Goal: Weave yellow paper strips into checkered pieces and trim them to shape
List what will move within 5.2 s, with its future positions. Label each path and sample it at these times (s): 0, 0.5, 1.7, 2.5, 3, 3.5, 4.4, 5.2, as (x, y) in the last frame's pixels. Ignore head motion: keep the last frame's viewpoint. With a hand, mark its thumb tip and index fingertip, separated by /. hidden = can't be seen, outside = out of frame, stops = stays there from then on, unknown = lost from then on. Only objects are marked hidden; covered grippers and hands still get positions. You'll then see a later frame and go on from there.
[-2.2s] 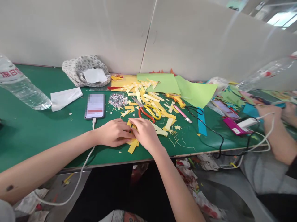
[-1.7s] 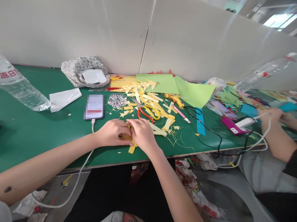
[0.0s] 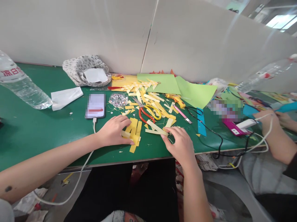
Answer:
yellow checkered woven paper piece: (133, 134) (134, 134) (133, 135) (131, 135) (130, 135) (130, 136) hidden (134, 127)
pale yellow folded paper strip: (157, 129) (157, 131) (138, 121) (141, 121) (151, 122) (149, 137) (147, 138) (147, 127)
left hand: (134, 143)/(129, 128) (134, 143)/(129, 132) (134, 143)/(130, 131) (122, 130)/(127, 127) (125, 126)/(126, 124) (120, 127)/(122, 128) unknown
right hand: (164, 134)/(164, 130) (163, 136)/(166, 135) (141, 128)/(143, 133) (141, 126)/(144, 133) (145, 129)/(149, 135) (147, 133)/(153, 137) (147, 141)/(144, 134) (144, 128)/(142, 125)

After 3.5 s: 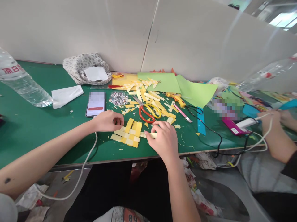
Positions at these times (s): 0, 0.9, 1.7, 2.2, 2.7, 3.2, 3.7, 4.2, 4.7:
yellow checkered woven paper piece: (129, 134) hidden (134, 125) (134, 119) (133, 128) (134, 124) (135, 127) stops
pale yellow folded paper strip: (148, 135) (146, 136) (147, 125) (153, 125) (153, 131) (163, 128) (159, 126) (161, 135) (164, 136)
right hand: (147, 131)/(153, 135) (146, 139)/(143, 133) (144, 126)/(141, 123) (145, 123)/(145, 118) (154, 133)/(151, 121) (157, 127)/(159, 116) (153, 127)/(159, 117) (147, 133)/(151, 125) (145, 135)/(152, 124)

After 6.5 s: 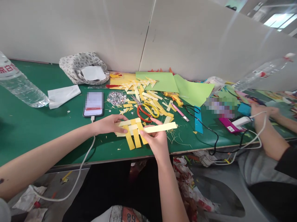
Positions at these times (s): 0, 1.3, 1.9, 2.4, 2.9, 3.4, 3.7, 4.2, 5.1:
pale yellow folded paper strip: (159, 128) (151, 128) (147, 130) (148, 130) (147, 130) (154, 127) (152, 128) (149, 130) (133, 137)
left hand: (128, 131)/(129, 124) (125, 129)/(129, 122) (128, 129)/(130, 128) (129, 135)/(131, 135) (129, 135)/(131, 135) (129, 135)/(135, 135) (129, 135)/(137, 133) (130, 136)/(137, 132) (131, 138)/(135, 129)
right hand: (141, 130)/(150, 118) (146, 128)/(151, 120) (154, 127)/(166, 118) (139, 137)/(143, 140) (139, 137)/(142, 143) (142, 128)/(140, 136) (148, 127)/(142, 127) (163, 126)/(161, 120) (146, 133)/(149, 151)

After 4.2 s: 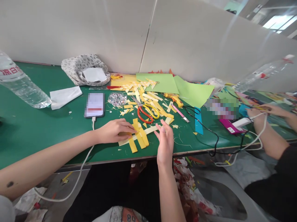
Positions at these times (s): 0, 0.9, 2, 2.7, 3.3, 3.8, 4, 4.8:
yellow checkered woven paper piece: (138, 135) (134, 135) (131, 153) (136, 105) (132, 113) stops
pale yellow folded paper strip: (149, 131) (133, 138) (128, 162) hidden hidden hidden hidden hidden
left hand: (130, 137)/(138, 133) (131, 138)/(135, 130) (125, 122)/(131, 124) (136, 107)/(136, 103) (134, 108)/(134, 107) stops
right hand: (163, 127)/(161, 120) (147, 134)/(149, 151) (145, 161)/(131, 154) (140, 106)/(140, 105) (139, 110)/(138, 110) (137, 111)/(138, 108) (138, 111)/(139, 105) (137, 112)/(141, 102)

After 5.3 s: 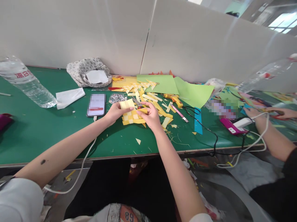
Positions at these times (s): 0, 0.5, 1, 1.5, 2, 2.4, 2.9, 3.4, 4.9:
yellow checkered woven paper piece: (130, 113) (131, 113) (131, 110) (130, 107) (131, 108) (132, 106) (132, 108) (136, 106) (136, 114)
left hand: (134, 109)/(133, 105) (134, 110)/(133, 106) (132, 107)/(131, 105) (132, 108)/(130, 104) (132, 108)/(130, 104) (134, 110)/(133, 104) (132, 107)/(130, 103) (125, 98)/(131, 100) (134, 113)/(132, 112)
right hand: (137, 111)/(140, 103) (137, 112)/(143, 103) (140, 108)/(146, 102) (138, 110)/(145, 98) (140, 108)/(147, 101) (139, 108)/(146, 100) (137, 112)/(143, 100) (142, 107)/(144, 103) (139, 110)/(138, 108)

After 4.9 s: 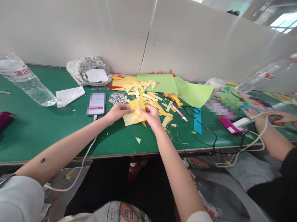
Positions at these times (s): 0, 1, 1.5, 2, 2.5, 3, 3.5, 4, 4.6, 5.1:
yellow checkered woven paper piece: (135, 113) (134, 116) (134, 116) (138, 108) (136, 109) (139, 103) stops
left hand: (134, 112)/(132, 111) (134, 115)/(130, 115) (134, 114)/(134, 113) (135, 113)/(133, 107) (132, 109)/(130, 103) (136, 113)/(134, 104) (132, 105)/(132, 103) (130, 103)/(128, 104) (129, 103)/(130, 103) (130, 105)/(131, 103)
right hand: (139, 109)/(138, 107) (138, 107)/(139, 108) (138, 109)/(139, 108) (145, 105)/(147, 102) (137, 111)/(138, 107) (140, 107)/(142, 104) (140, 107)/(142, 105) (136, 111)/(137, 111) stops

